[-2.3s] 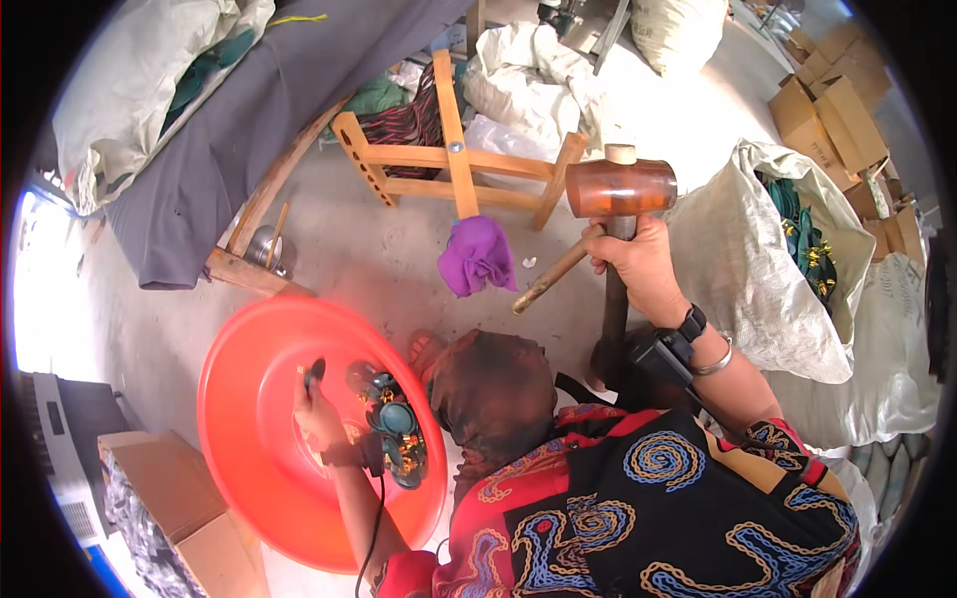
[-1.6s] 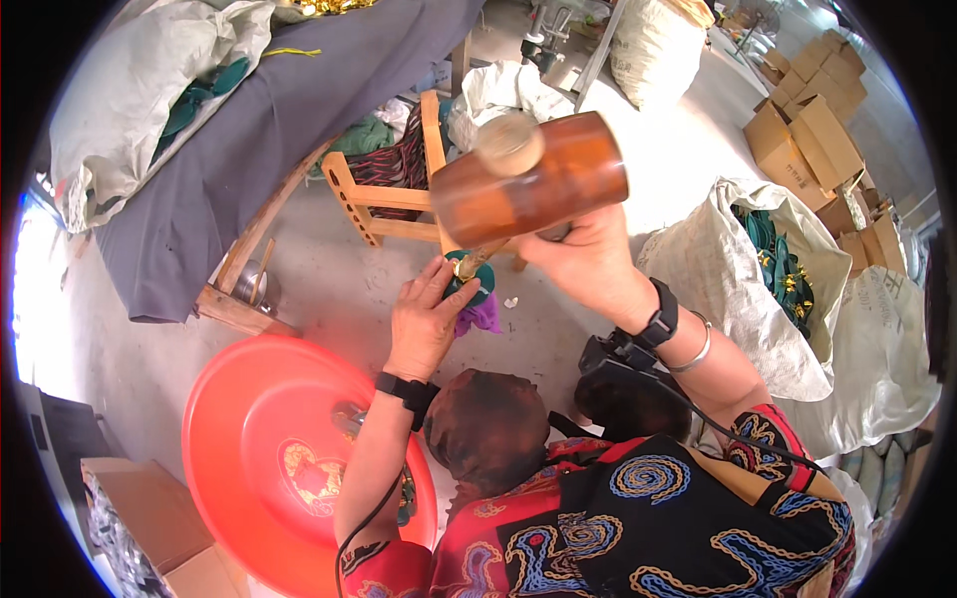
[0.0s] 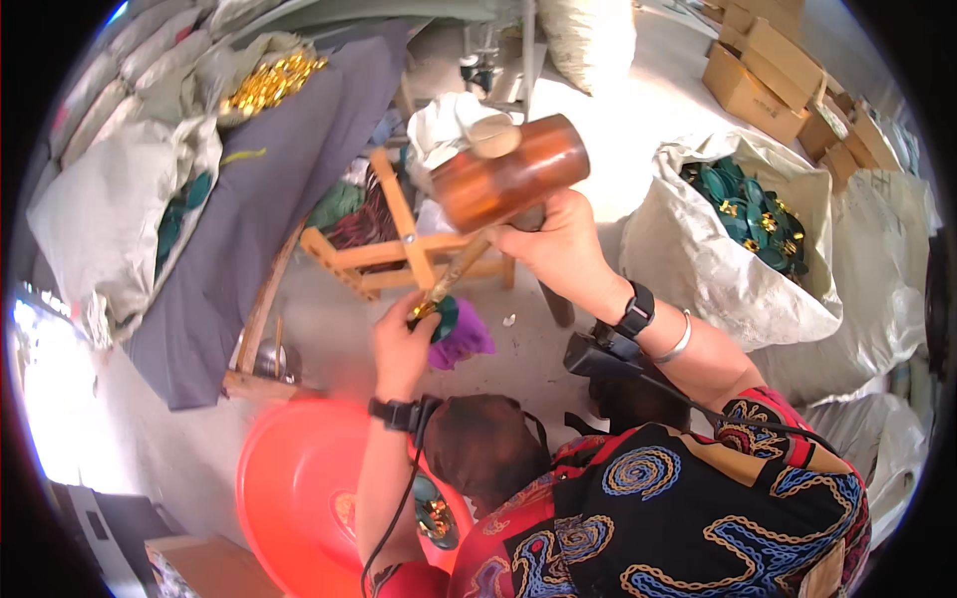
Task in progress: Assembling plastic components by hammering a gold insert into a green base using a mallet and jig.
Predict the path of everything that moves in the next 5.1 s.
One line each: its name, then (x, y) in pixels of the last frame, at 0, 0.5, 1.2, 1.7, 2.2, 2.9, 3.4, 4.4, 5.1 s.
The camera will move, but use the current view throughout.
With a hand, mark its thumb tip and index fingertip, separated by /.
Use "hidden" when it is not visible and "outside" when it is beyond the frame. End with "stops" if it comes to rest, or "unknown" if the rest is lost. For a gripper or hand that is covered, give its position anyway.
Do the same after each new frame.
amber-headed mallet: (511, 176) (581, 239) (538, 237) (547, 232) (529, 165) (428, 254) (508, 54) (584, 183) (544, 215)
wooden punch stick: (459, 268) (480, 297) (502, 328) (507, 320) (451, 266) (444, 281) (440, 288) (530, 246) (501, 298)
green base with gold insert: (434, 315) (754, 178) hidden hidden hidden hidden hidden hidden hidden
green base with gold insert: hidden hidden (421, 491) (384, 465) (444, 316) (452, 321) (453, 313) (454, 260) hidden
left hand: (431, 320)/(420, 294) (685, 135)/(659, 85) (413, 495)/(399, 484) (380, 477)/(376, 461) (437, 336)/(454, 314) (435, 339)/(444, 315) (450, 309)/(441, 292) (453, 254)/(454, 230) (295, 374)/(290, 365)
right hand: (490, 241)/(487, 216) (535, 266)/(539, 245) (527, 287)/(526, 270) (533, 282)/(533, 264) (495, 227)/(492, 205) (439, 281)/(454, 269) (443, 149)/(483, 121) (559, 228)/(559, 206) (529, 269)/(528, 252)

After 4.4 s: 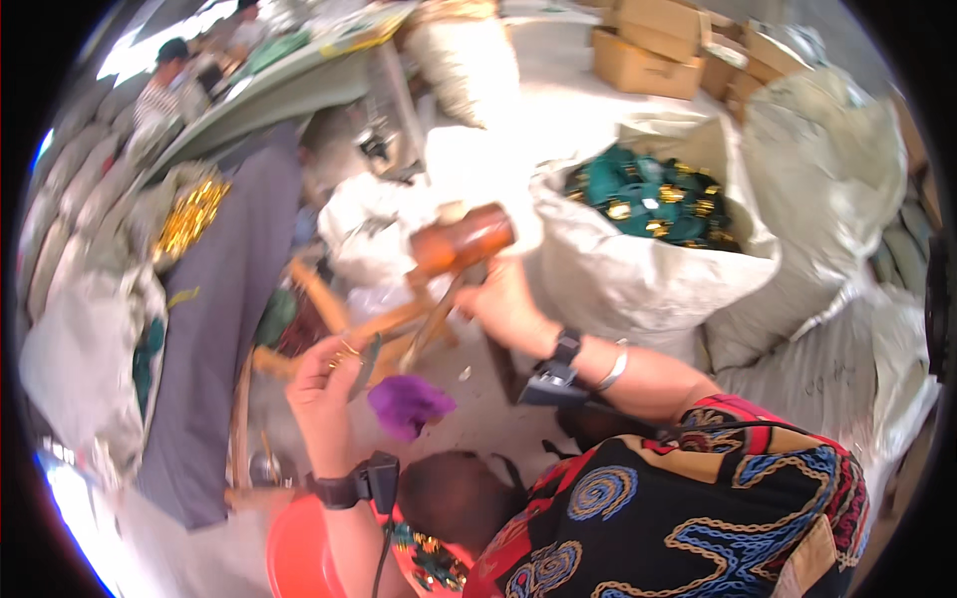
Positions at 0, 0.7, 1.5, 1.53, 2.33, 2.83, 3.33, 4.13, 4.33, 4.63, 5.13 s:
amber-headed mallet: (464, 244) (434, 290) (447, 326) (448, 326) (448, 281) (341, 363) (311, 381) (305, 411) (326, 354) (467, 264) (465, 305)
wooden punch stick: (432, 321) (424, 376) (450, 411) (450, 414) (404, 371) hidden hidden hidden hidden (449, 350) (456, 390)
green base with gold insert: hidden hidden hidden hidden (369, 405) (392, 405) (390, 400) (380, 402) (377, 402) (414, 320) hidden
left hand: (357, 359)/(353, 337) (284, 485)/(279, 478) (426, 553)/(426, 559) (425, 555)/(425, 561) (362, 425)/(362, 410) (385, 430)/(383, 409) (383, 395)/(373, 389) (386, 406)/(380, 403) (380, 404)/(369, 392) (403, 324)/(406, 299) (277, 436)/(271, 421)
right hand: (453, 295)/(447, 274) (438, 343)/(433, 327) (457, 370)/(449, 349) (457, 371)/(449, 352) (433, 337)/(429, 321) (350, 382)/(335, 368) (342, 396)/(344, 371) (347, 420)/(341, 394) (366, 371)/(365, 350) (466, 313)/(465, 299) (467, 355)/(462, 332)

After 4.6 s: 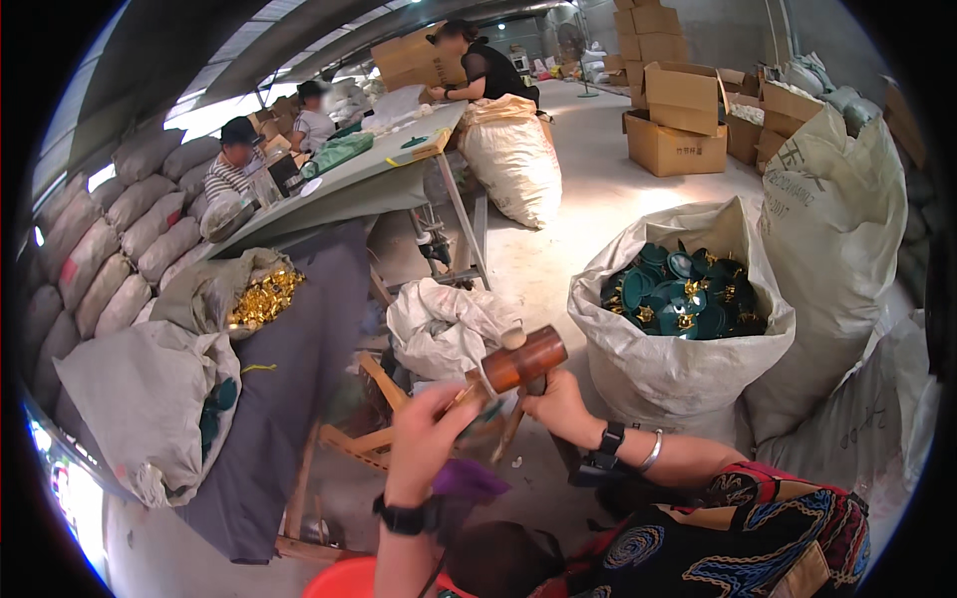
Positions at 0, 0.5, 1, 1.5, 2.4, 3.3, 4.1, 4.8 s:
amber-headed mallet: (522, 362) (521, 394) (488, 431) (474, 384) (414, 431) (424, 453) (526, 400) (519, 425)
wooden punch stick: (508, 431) (513, 462) (502, 506) (457, 467) (457, 480) hidden (520, 466) (521, 497)
green base with gold insert: hidden hidden hidden (416, 529) (470, 492) (465, 487) hidden hidden
left hand: (477, 406)/(477, 388) (353, 495)/(348, 484) outside (403, 538)/(408, 528) (467, 485)/(458, 475) (470, 490)/(459, 482) (403, 442)/(395, 421) outside
right hand: (521, 401)/(521, 390) (523, 434)/(519, 415) (500, 468)/(493, 452) (463, 433)/(461, 419) (428, 459)/(429, 434) (449, 469)/(464, 455) (531, 434)/(527, 416) (527, 461)/(522, 443)

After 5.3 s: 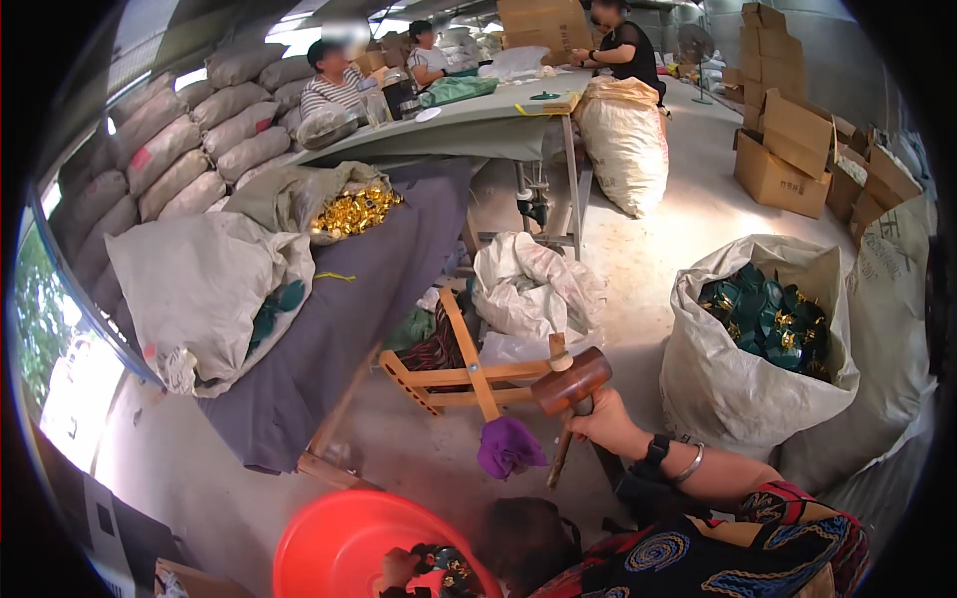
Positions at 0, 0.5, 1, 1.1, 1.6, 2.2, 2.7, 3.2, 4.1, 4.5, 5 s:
amber-headed mallet: (571, 383) (568, 336) (492, 384) (488, 385) (601, 156) (461, 390) (603, 360) (605, 349) (571, 388) (580, 384) (592, 320)
wooden punch stick: (561, 453) (515, 403) (502, 404) (500, 404) (490, 405) (489, 419) (531, 423) (576, 426) (562, 466) (570, 464) (537, 413)
green base with gold insert: hidden (475, 434) (498, 436) (498, 434) (498, 432) (502, 433) (668, 313) hidden hidden hidden hidden
green base with gold insert: hidden hidden hidden hidden hidden hidden hidden hidden hidden (417, 546) (485, 455)
left hand: (418, 561)/(411, 560) (461, 432)/(464, 432) (481, 422)/(473, 414) (490, 418)/(478, 404) (500, 421)/(493, 417) (499, 429)/(493, 414) (660, 312)/(653, 265) (382, 463)/(370, 446) (436, 569)/(427, 562) (405, 548)/(407, 544) (470, 448)/(469, 445)
right hand: (566, 419)/(563, 409) (541, 372)/(539, 361) (492, 401)/(483, 385) (490, 403)/(480, 388) (521, 250)/(554, 240) (489, 404)/(487, 388) (579, 387)/(582, 372) (591, 394)/(587, 372) (563, 429)/(563, 414) (573, 427)/(573, 410) (556, 372)/(557, 352)

